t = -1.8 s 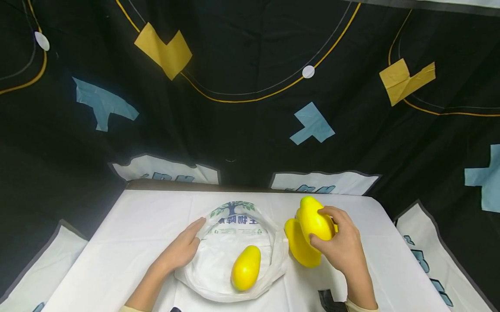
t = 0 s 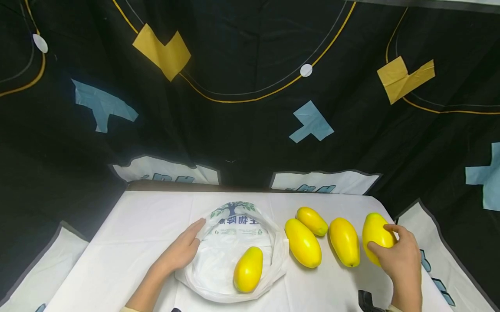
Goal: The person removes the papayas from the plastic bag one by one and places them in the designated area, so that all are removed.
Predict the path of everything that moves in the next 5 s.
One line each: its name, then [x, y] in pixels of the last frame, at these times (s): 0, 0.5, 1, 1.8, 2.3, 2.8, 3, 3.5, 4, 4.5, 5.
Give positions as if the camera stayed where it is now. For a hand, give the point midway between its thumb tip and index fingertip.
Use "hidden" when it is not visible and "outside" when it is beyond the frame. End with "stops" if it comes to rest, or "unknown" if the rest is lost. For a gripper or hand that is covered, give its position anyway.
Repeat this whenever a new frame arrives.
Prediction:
large yellow papaya: [378, 238] [382, 248] [376, 256] stops
right hand: [372, 235] [375, 242] [369, 249] [369, 244] [361, 225] [331, 215] [320, 213] [290, 216] [268, 225] [248, 237] [236, 251]

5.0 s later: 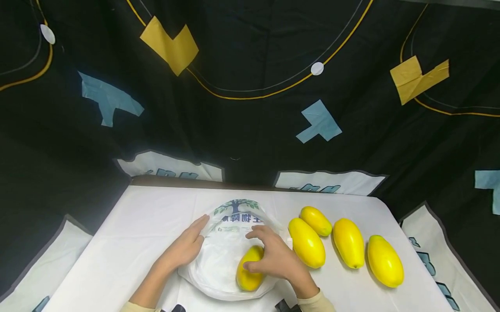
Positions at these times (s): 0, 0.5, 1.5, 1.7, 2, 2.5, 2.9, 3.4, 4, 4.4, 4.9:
small yellow papaya: [251, 269] [253, 270] [258, 263] [261, 261] [267, 259] [281, 256] [294, 257] [313, 261] [334, 269] [338, 275] [333, 282]
right hand: [240, 250] [237, 261] [242, 256] [246, 254] [252, 251] [266, 247] [278, 248] [299, 251] [318, 256] [322, 262] [318, 271]

